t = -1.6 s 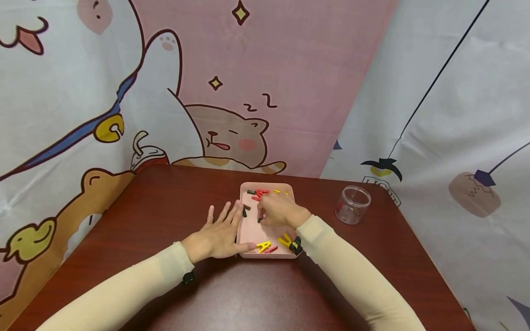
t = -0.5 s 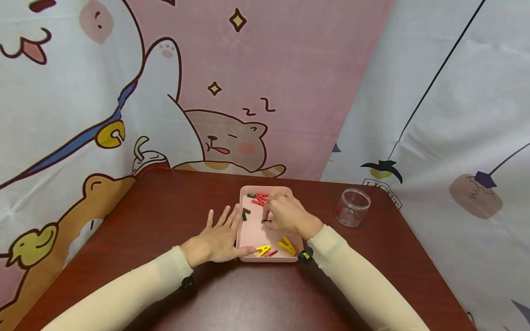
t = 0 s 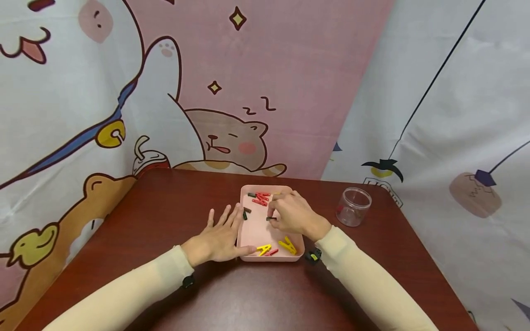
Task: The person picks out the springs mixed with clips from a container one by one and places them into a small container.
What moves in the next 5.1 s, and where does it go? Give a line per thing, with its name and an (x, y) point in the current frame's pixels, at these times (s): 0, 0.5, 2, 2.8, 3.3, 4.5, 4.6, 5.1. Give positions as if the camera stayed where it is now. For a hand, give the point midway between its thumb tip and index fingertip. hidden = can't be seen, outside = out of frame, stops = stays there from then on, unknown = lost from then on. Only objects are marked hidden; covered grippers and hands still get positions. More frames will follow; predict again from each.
dark green spring: (271, 219) (274, 217) (305, 211) (325, 204) (341, 197) (361, 197) stops
right hand: (275, 222) (279, 222) (309, 213) (332, 206) (347, 200) (368, 198) stops

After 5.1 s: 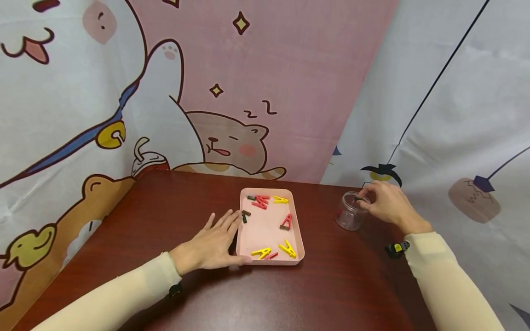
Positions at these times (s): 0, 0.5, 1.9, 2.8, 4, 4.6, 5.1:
dark green spring: (360, 200) hidden hidden hidden hidden (355, 226) (355, 226)
right hand: (366, 202) (363, 193) (342, 196) (309, 202) (280, 202) (270, 203) (261, 206)

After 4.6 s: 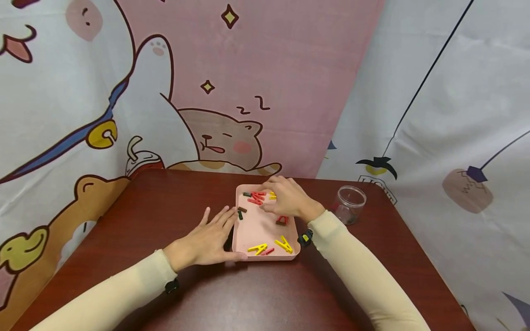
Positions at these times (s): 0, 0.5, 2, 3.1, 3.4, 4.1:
right hand: (265, 200) (256, 202) (247, 214) (248, 215) (250, 214) (256, 212)

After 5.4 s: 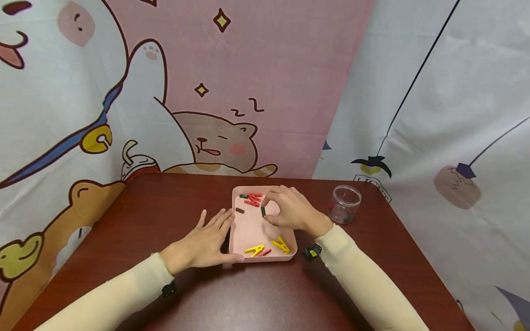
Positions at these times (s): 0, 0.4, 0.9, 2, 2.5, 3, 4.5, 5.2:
dark green spring: (263, 211) (269, 211) (282, 207) (310, 200) (324, 196) (336, 193) hidden hidden
right hand: (270, 214) (276, 213) (289, 210) (317, 202) (330, 199) (343, 196) (351, 186) (343, 189)

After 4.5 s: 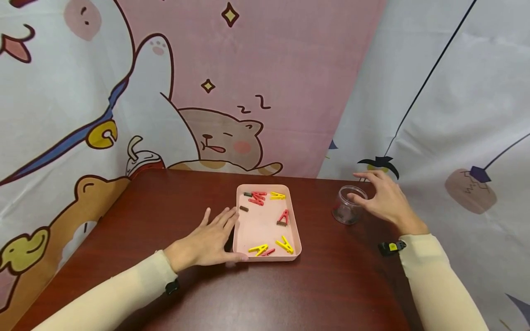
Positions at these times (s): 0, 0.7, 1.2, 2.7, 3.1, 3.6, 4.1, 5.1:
right hand: (358, 186) (350, 189) (338, 193) (313, 206) (306, 209) (298, 213) (293, 215) (286, 223)

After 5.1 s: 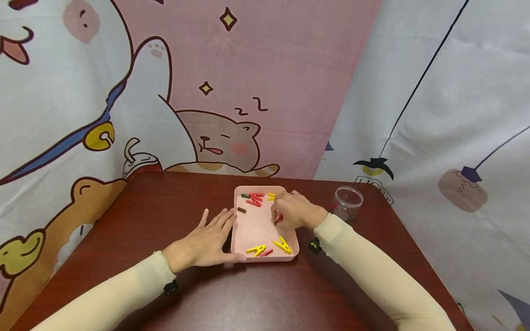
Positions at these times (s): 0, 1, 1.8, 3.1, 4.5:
brown spring: (276, 223) (276, 221) (274, 217) (278, 211) (302, 205)
right hand: (283, 224) (283, 223) (278, 220) (284, 215) (307, 208)

